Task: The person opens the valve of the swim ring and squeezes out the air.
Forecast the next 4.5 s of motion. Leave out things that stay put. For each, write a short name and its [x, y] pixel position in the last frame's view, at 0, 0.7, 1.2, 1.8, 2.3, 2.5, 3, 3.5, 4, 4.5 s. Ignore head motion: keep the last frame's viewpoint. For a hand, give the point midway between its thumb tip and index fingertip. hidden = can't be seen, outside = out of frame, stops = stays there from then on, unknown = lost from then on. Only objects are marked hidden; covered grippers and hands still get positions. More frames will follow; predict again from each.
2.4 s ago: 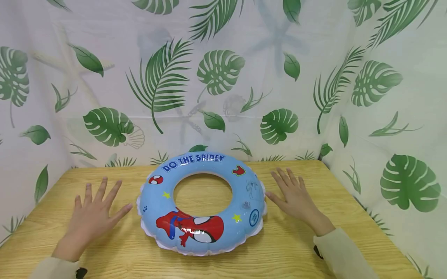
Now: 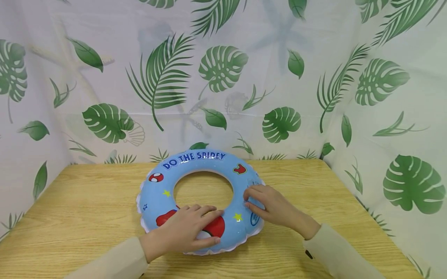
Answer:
left hand: [229, 218] [230, 215] [231, 214] [232, 213] [231, 213] [231, 213] [229, 214] [211, 199] [188, 176] unknown
right hand: [250, 199] [250, 195] [251, 192] [252, 191] [254, 186] [254, 186] [251, 195] stops

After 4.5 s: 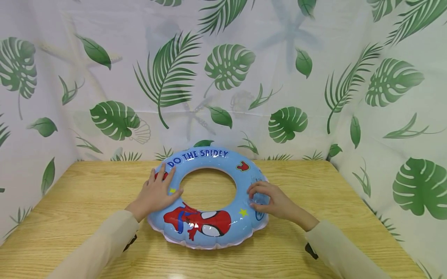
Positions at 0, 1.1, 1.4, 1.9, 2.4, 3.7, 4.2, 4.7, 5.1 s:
right hand: [255, 197] [253, 199] [253, 200] [252, 200] [251, 200] [250, 202] stops

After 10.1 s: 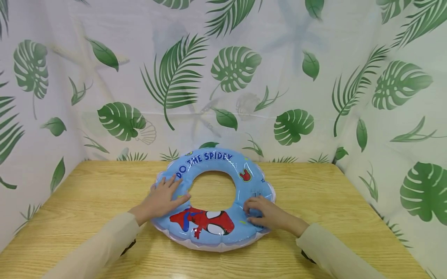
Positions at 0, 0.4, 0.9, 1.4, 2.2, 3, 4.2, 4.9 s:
left hand: [197, 183] [201, 195] [201, 199] unknown
right hand: [252, 211] [253, 210] [252, 210] [252, 209] [251, 210] [251, 209] [250, 171] [243, 171]

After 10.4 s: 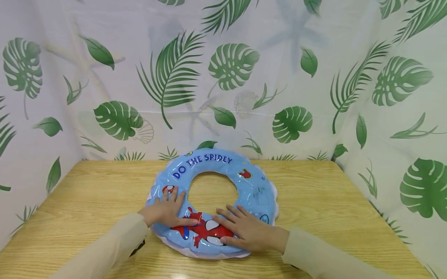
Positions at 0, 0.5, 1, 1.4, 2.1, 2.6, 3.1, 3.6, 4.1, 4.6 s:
left hand: [201, 200] [197, 182] [200, 183] unknown
right hand: [223, 220] [223, 222] [220, 230] unknown

